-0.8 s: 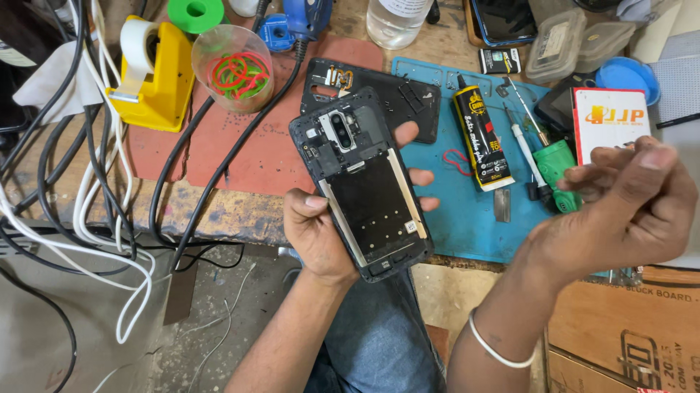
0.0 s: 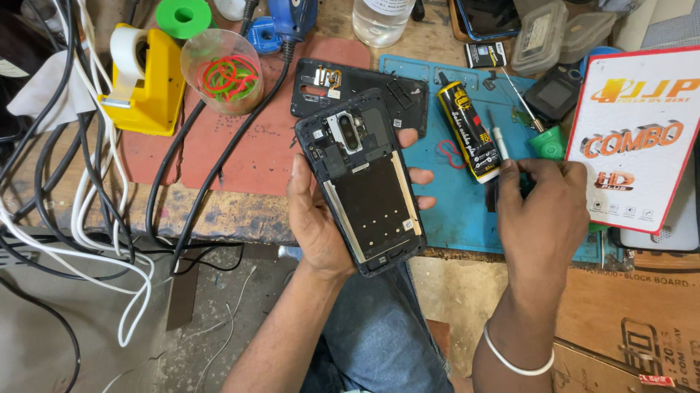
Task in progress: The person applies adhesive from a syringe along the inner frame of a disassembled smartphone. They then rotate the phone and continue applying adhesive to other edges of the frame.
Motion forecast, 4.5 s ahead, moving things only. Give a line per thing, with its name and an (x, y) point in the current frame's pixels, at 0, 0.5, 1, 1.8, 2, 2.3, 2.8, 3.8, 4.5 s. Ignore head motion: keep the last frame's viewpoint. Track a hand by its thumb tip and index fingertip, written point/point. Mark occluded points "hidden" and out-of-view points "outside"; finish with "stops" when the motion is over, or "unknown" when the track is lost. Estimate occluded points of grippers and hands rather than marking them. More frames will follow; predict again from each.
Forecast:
black disassembled smartphone: (362, 182) (362, 185) (362, 186) (363, 182) (361, 182) (364, 182) (379, 197) (395, 198) (389, 193)
white precision screwdriver: (503, 151) (499, 159) (493, 156) (577, 193) (553, 222) (496, 241) (453, 148) (466, 142) (447, 127)
white and red JJP Combo box: (634, 138) (563, 135) stops
left hand: (291, 160)/(376, 118) (295, 157)/(382, 125) (307, 162)/(392, 127) (310, 159)/(390, 126) (309, 157)/(384, 127) (312, 156)/(386, 127) (332, 163)/(366, 101) (354, 166)/(390, 119) (345, 153)/(392, 120)
right hand: (510, 165)/(524, 167) (505, 172)/(515, 169) (498, 167)/(507, 163) (569, 187)/(619, 178) (548, 226)/(655, 216) (502, 241)/(605, 239) (433, 141)/(496, 123) (448, 148)/(472, 126) (440, 159)/(468, 105)

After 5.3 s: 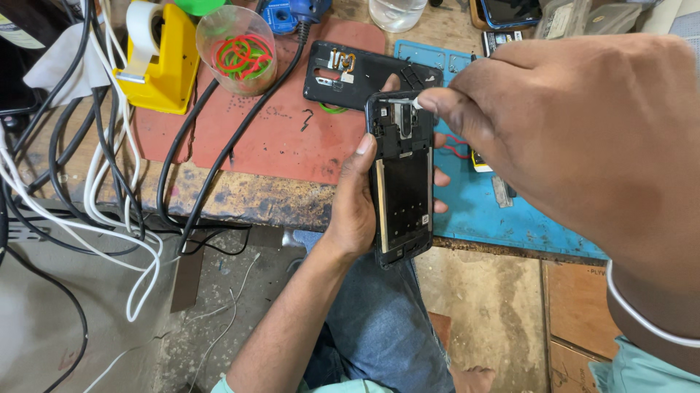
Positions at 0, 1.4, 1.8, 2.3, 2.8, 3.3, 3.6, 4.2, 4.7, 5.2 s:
black disassembled smartphone: (401, 177) (370, 101) (366, 99) (358, 133) (365, 125) (374, 130) (388, 127) (417, 136) (448, 132) (474, 165)
white precision screwdriver: (421, 104) (498, 64) (439, 91) (515, 134) (521, 174) (521, 174) (521, 174) (521, 174) (521, 174) hidden
left hand: (363, 137)/(420, 123) (403, 110)/(372, 38) (393, 108)/(364, 47) (342, 95)/(344, 75) (405, 144)/(312, 54) (423, 177)/(322, 57) (434, 181)/(336, 64) (455, 202)/(362, 75) (458, 206)/(387, 78) (412, 220)/(485, 84)
right hand: (440, 133)/(482, 114) (501, 92)/(507, 63) (441, 103)/(448, 84) (522, 149)/(531, 138) (406, 227)/(417, 192) (418, 221)/(427, 173) (448, 189)/(457, 139) (463, 117)/(481, 56) (518, 90)/(521, 52) (557, 153)/(550, 86)

